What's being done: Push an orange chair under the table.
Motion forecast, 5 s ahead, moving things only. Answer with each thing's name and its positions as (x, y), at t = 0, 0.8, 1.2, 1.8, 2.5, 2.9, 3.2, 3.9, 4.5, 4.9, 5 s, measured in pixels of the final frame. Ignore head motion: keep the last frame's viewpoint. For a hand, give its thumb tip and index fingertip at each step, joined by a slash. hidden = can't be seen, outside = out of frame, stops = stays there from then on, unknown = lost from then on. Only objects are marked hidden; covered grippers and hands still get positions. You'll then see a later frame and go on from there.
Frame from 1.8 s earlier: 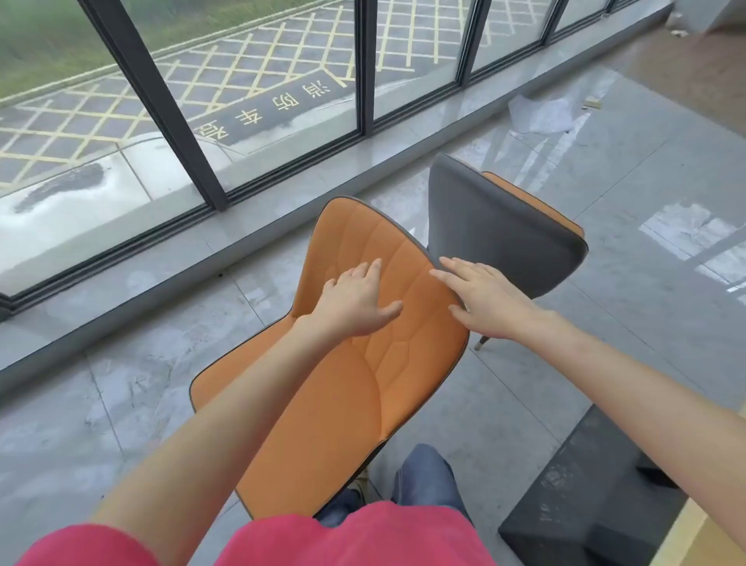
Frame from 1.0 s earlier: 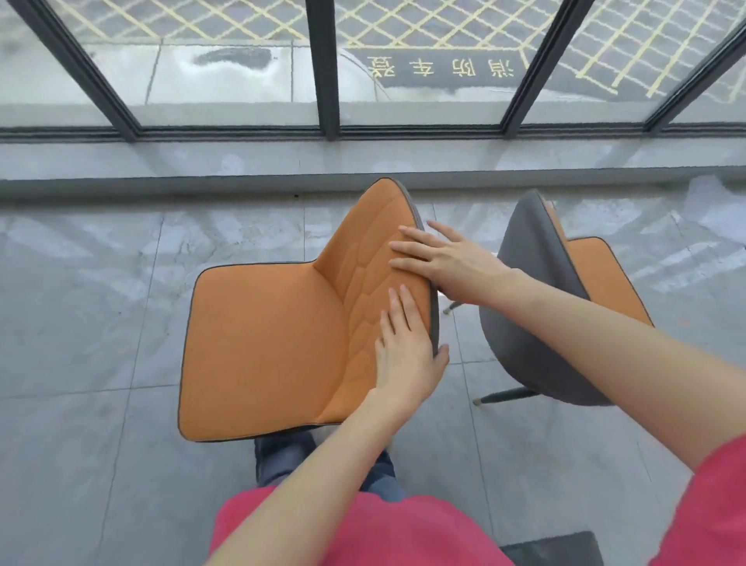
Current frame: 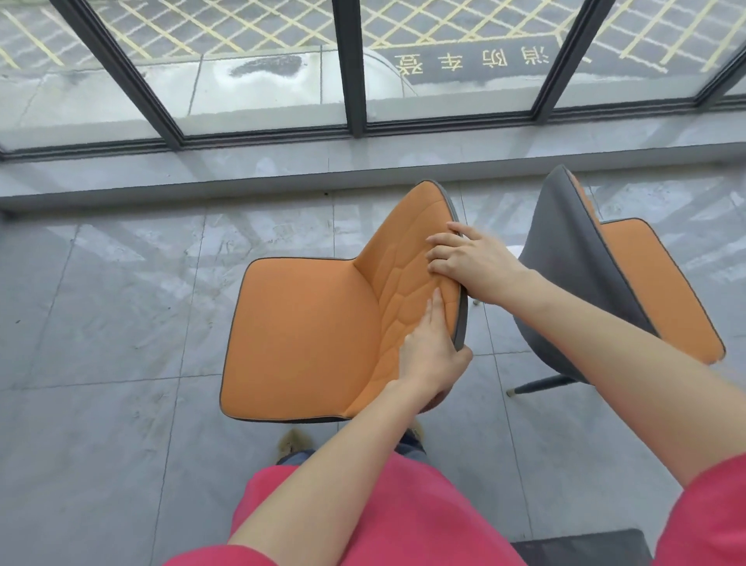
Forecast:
orange chair with grey back: (356, 321) (315, 325) (353, 369) (371, 365) (320, 351) (277, 385) (221, 415) (197, 440) (314, 411) (362, 396) (362, 394)
left hand: (463, 347)/(436, 285) (223, 389)/(289, 373) (244, 377)/(295, 368) (276, 418)/(318, 396) (194, 366)/(240, 376) (150, 367)/(187, 381) (91, 375)/(122, 393) (79, 377)/(103, 392) (246, 324)/(280, 341) (300, 306)/(329, 324) (298, 304)/(329, 328)
right hand: (447, 264)/(424, 263) (291, 398)/(314, 384) (277, 460)/(314, 416) (312, 463)/(354, 428) (216, 422)/(260, 413) (140, 423)/(189, 431) (70, 430)/(116, 446) (41, 434)/(65, 461) (208, 358)/(228, 387) (263, 332)/(296, 364) (257, 327)/(295, 363)

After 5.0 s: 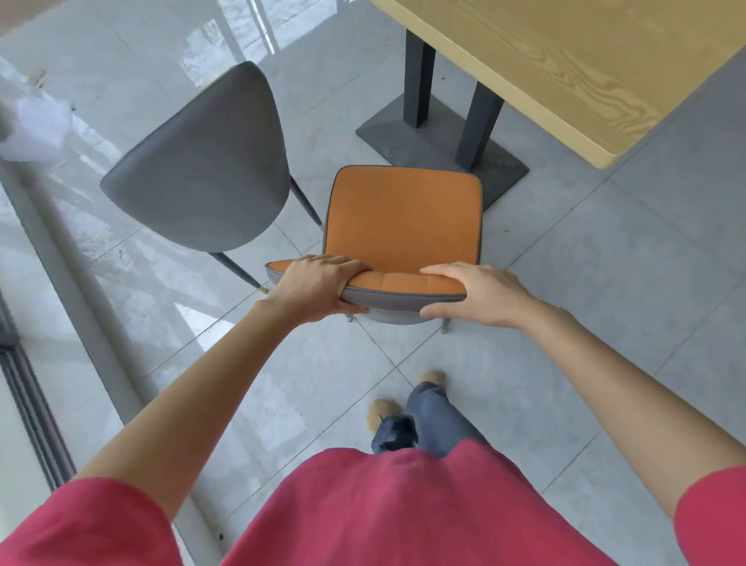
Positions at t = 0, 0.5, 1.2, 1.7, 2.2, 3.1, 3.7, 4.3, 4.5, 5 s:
orange chair with grey back: (401, 240) (401, 258) (407, 274) (415, 244) (454, 213) (438, 217) (442, 209) (436, 190) (431, 193) (424, 187)
left hand: (372, 305)/(373, 267) (318, 255)/(307, 259) (310, 261)/(303, 277) (295, 183)/(297, 185) (351, 99)/(348, 98) (353, 116)/(355, 125) (356, 161)/(389, 148) (347, 125)/(374, 115) (339, 138)/(364, 127) (334, 138)/(349, 123)
right hand: (418, 306)/(420, 270) (459, 265)/(474, 270) (461, 276)/(479, 294) (474, 243)/(470, 245) (490, 206)/(489, 205) (440, 173)/(451, 185) (396, 207)/(404, 170) (391, 163)/(397, 133) (378, 173)/(387, 139) (367, 167)/(383, 134)

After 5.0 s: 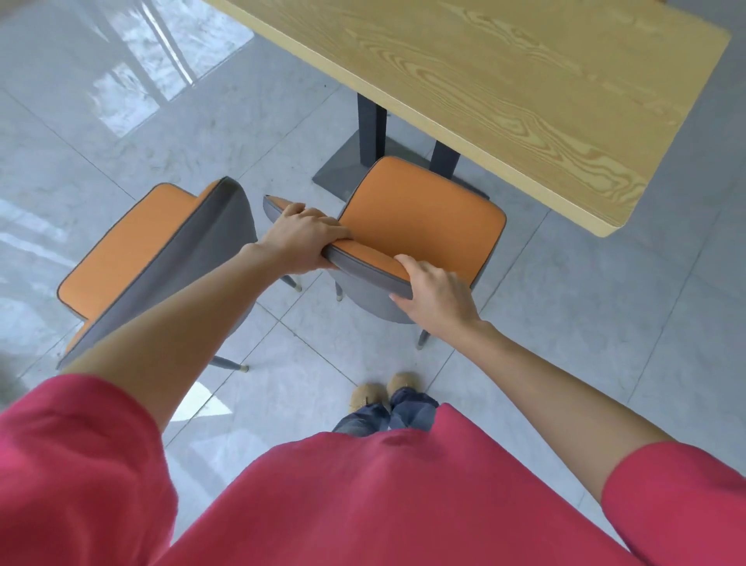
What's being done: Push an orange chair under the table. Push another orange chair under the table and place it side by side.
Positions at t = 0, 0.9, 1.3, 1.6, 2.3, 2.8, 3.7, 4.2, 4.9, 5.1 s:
orange chair with grey back: (169, 263) (169, 263) (169, 263) (162, 265) (141, 262) (109, 244) (77, 197) (68, 196) (100, 239) (104, 258)
left hand: (343, 259)/(355, 236) (307, 262)/(311, 210) (239, 283)/(206, 226) (187, 301)/(129, 252) (100, 284)/(87, 260) (7, 259)/(20, 243) outside outside outside outside
right hand: (389, 289)/(398, 248) (340, 282)/(343, 223) (294, 272)/(264, 215) (232, 259)/(186, 212) (164, 229)/(140, 207) (95, 231)/(82, 210) (53, 166)/(33, 145) (37, 165)/(34, 152) outside outside

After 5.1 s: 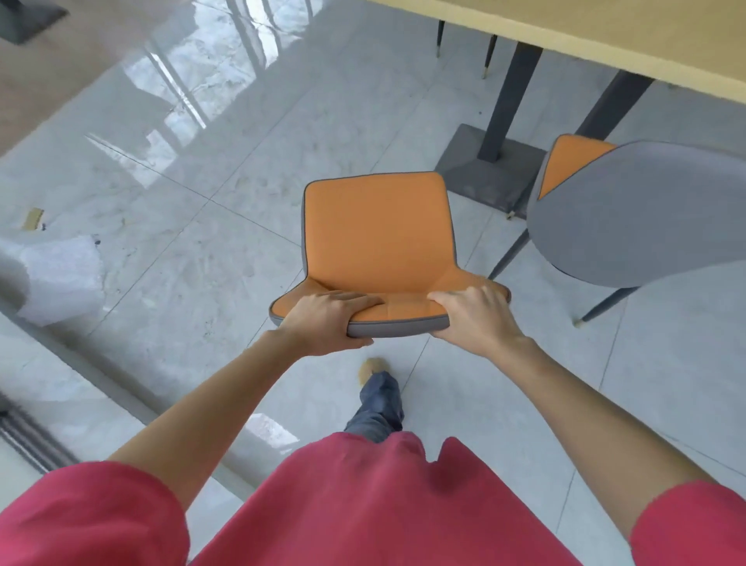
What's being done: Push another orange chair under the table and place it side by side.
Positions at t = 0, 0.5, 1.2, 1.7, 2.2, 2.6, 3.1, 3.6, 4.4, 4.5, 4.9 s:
orange chair with grey back: (382, 257) (376, 299) (360, 249) (362, 253) (357, 251) (353, 248) (383, 177) (414, 118) (448, 58) (459, 42) (473, 36)
left hand: (373, 340)/(383, 296) (362, 384)/(374, 330) (330, 261)/(339, 261) (288, 257)/(283, 253) (289, 261)/(287, 267) (289, 260)/(285, 268) (309, 170)/(316, 180) (336, 82)/(344, 95) (377, 9)/(365, 63) outside/(376, 49) (403, 38)/(415, 40)
right hand: (429, 327)/(428, 305) (413, 372)/(417, 336) (404, 289)/(407, 287) (437, 308)/(448, 317) (436, 310)/(459, 326) (435, 310)/(441, 320) (481, 216)/(477, 215) (509, 115)/(498, 120) (558, 34)/(543, 93) (572, 27)/(553, 83) (557, 76)/(556, 72)

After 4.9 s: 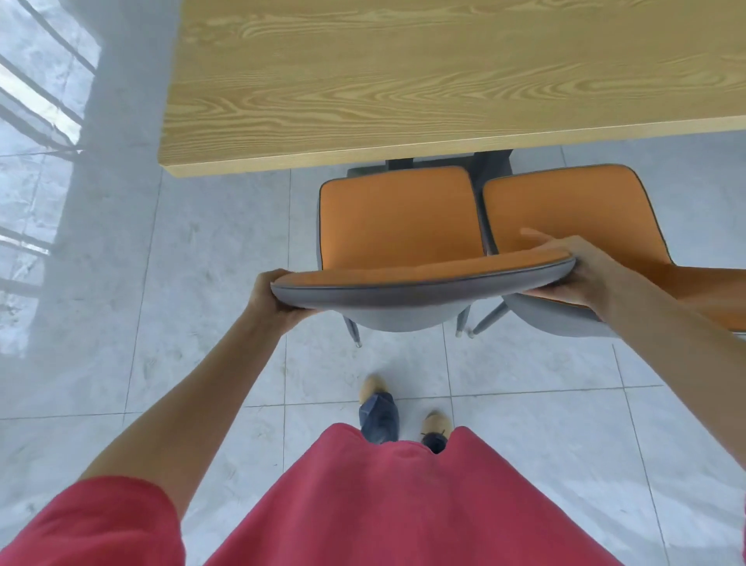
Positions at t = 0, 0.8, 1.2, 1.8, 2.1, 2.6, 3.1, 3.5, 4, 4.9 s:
orange chair with grey back: (404, 257) (412, 293) (418, 303) (418, 297) (418, 297) (419, 294) (411, 275) (413, 279) (413, 277) (407, 277)
left hand: (301, 278)/(318, 272) (320, 351)/(331, 352) (333, 377)/(343, 380) (401, 386)/(398, 388) (448, 449)/(428, 386) (433, 427)/(439, 393) (416, 394)/(419, 362) (441, 395)/(436, 351) (462, 405)/(453, 346) (561, 356)/(555, 327)
right hand: (535, 259)/(519, 238) (539, 338)/(526, 320) (556, 355)/(551, 345) (531, 365)/(514, 357) (509, 423)/(494, 377) (524, 415)/(506, 380) (501, 389)/(489, 354) (504, 380)/(486, 344) (510, 395)/(493, 337) (691, 333)/(673, 290)

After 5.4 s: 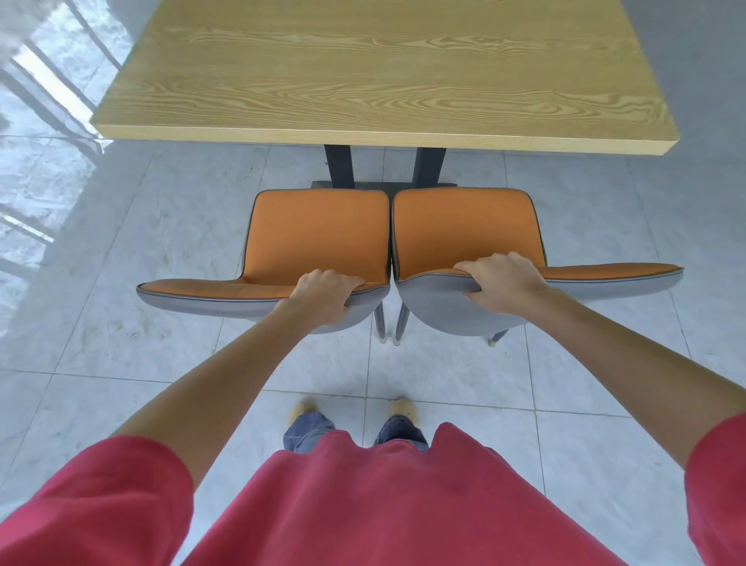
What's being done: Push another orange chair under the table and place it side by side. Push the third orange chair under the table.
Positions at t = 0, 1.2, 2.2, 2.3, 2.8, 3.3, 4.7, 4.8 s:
orange chair with grey back: (311, 261) (328, 256) stops
left hand: (346, 292)/(363, 275) (348, 308)/(356, 285) (143, 296)/(136, 271) (113, 309)/(103, 279) (13, 355)/outside outside outside outside
right hand: (461, 283)/(450, 261) (451, 301)/(449, 264) (216, 279)/(205, 242) (182, 281)/(172, 243) (72, 311)/(68, 278) (36, 278)/(41, 247) outside outside/(3, 82)

